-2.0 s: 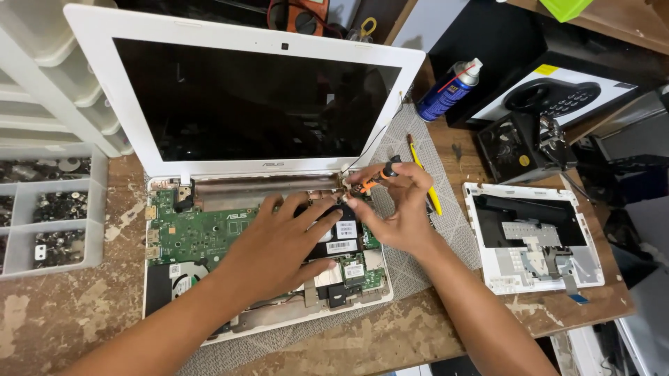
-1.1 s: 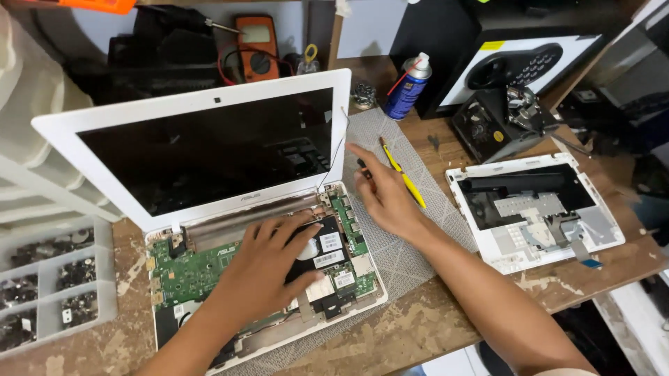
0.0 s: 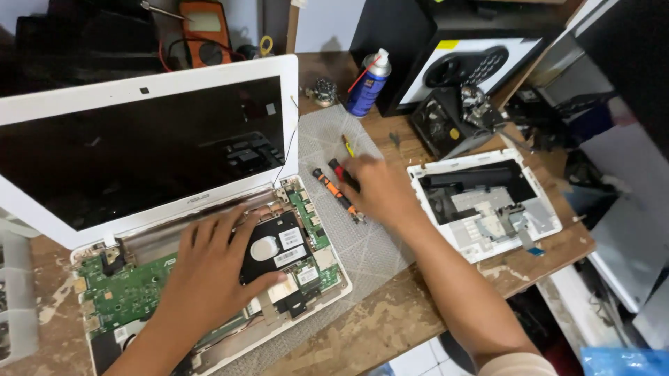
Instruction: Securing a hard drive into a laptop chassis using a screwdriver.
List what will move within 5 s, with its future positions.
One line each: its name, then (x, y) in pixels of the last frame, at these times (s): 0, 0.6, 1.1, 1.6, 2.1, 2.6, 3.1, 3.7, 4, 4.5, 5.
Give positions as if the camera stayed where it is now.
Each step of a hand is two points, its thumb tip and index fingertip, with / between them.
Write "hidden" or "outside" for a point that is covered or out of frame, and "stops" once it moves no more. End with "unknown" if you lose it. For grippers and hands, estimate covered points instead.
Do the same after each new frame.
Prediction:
red and black screwdriver: (342, 172) (342, 166) (292, 165) (294, 168) (293, 173) (299, 169) (298, 171) (302, 168) (313, 162) (318, 154) (281, 188)
right hand: (339, 183)/(348, 174) (381, 135)/(348, 176) (296, 143)/(303, 178) (304, 145)/(303, 182) (301, 148)/(298, 188) (299, 149)/(299, 182) (303, 150)/(305, 187) (309, 148)/(316, 182) (326, 143)/(326, 176) (331, 131)/(325, 170) (259, 208)/(275, 204)

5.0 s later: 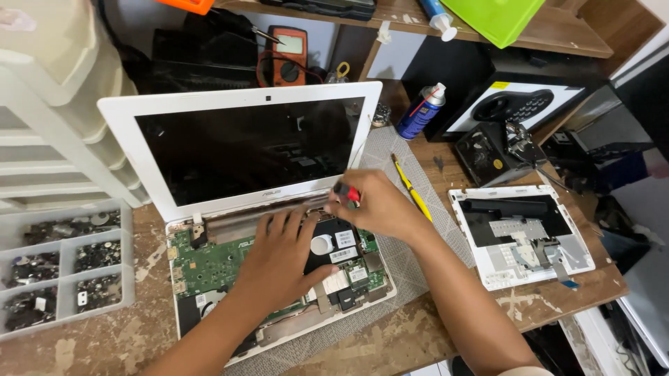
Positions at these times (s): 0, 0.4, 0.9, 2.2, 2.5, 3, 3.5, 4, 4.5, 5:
red and black screwdriver: (350, 194) (341, 206) (343, 207) (410, 183) (395, 176) (386, 173) (379, 174) (384, 173) (369, 181) (352, 177)
left hand: (337, 269)/(316, 214) (338, 265)/(313, 212) (312, 217)/(316, 202) (344, 263)/(328, 205) (331, 256)/(327, 224) stops
right hand: (326, 209)/(340, 208) (328, 215)/(343, 219) (307, 220)/(311, 226) (417, 170)/(405, 199) (372, 161)/(377, 195) (365, 157)/(369, 193) (360, 154)/(363, 194) (371, 153)/(367, 191) (349, 166)/(351, 200) (326, 190)/(354, 200)

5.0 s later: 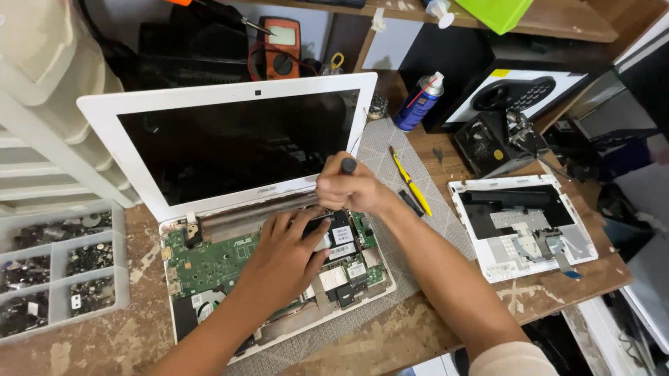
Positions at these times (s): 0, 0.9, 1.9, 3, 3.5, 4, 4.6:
red and black screwdriver: (346, 172) (361, 172) (365, 176) (361, 188) (406, 166) (430, 191) (415, 195)
left hand: (327, 252)/(325, 223) (327, 255)/(326, 225) (328, 255)/(327, 222) (324, 256)/(330, 227) (331, 256)/(329, 216) (325, 253)/(327, 215) (335, 222)/(350, 204)
right hand: (319, 187)/(349, 196) (344, 172)/(367, 184) (350, 170)/(372, 191) (348, 155)/(353, 189) (391, 161)/(384, 155) (397, 175)/(384, 166) (381, 210)/(389, 200)

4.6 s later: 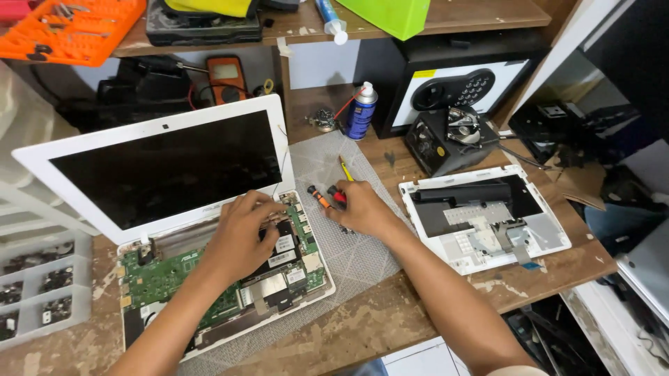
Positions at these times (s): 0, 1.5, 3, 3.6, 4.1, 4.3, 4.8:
red and black screwdriver: (340, 197) (324, 204) stops
left hand: (270, 229)/(285, 211) (268, 327)/(266, 220) (279, 329)/(265, 231) (279, 329)/(266, 235) (289, 302)/(277, 235) (300, 260)/(291, 217) (294, 251)/(297, 218)
right hand: (328, 215)/(338, 205) (303, 213)/(303, 198) (312, 196)/(316, 193) (290, 218)/(303, 195) (301, 217)/(301, 213) (294, 227)/(295, 219) (302, 227)/(309, 223)

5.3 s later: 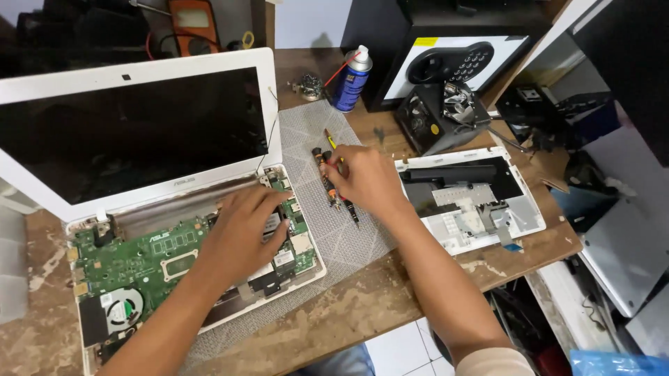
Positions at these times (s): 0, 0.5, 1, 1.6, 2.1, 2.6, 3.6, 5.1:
orange and black precision screwdriver: (326, 179) (326, 179) (311, 175) (294, 171) (291, 171) (293, 171) (294, 175) (304, 164)
left hand: (283, 223)/(291, 197) (284, 225)/(293, 202) (289, 227)/(296, 209) (301, 228)/(302, 210) (298, 223)/(300, 218) (299, 224)/(299, 214) (288, 212)/(288, 212) (267, 189)/(266, 179)
right hand: (328, 171)/(333, 167) (316, 171)/(316, 170) (312, 183)/(315, 163) (309, 173)/(309, 137) (305, 180)/(313, 125) (304, 182)/(320, 123) (307, 187)/(335, 134) (318, 166)/(347, 125)

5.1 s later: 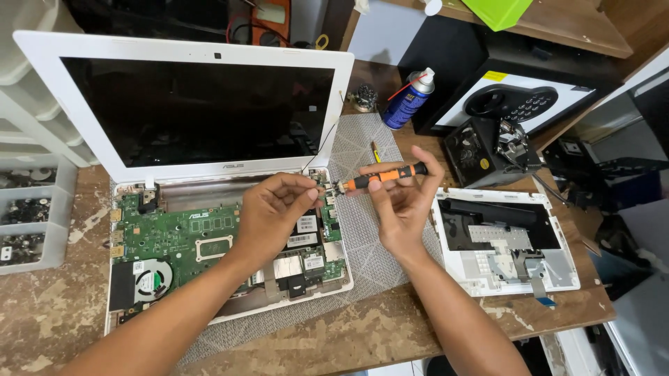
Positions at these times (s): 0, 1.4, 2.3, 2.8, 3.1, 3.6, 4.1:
orange and black precision screwdriver: (383, 176) (347, 186) (325, 196) (298, 221) (292, 227) (291, 230) (289, 234)
left hand: (318, 193)/(317, 183) (271, 257)/(272, 196) (267, 261)/(271, 204) (259, 253)/(275, 210) stops
right hand: (374, 180)/(414, 146) (339, 192)/(373, 149) (316, 208)/(356, 163) (294, 237)/(314, 198) (290, 240)/(305, 202) (288, 243)/(302, 208) (286, 248)/(299, 218)

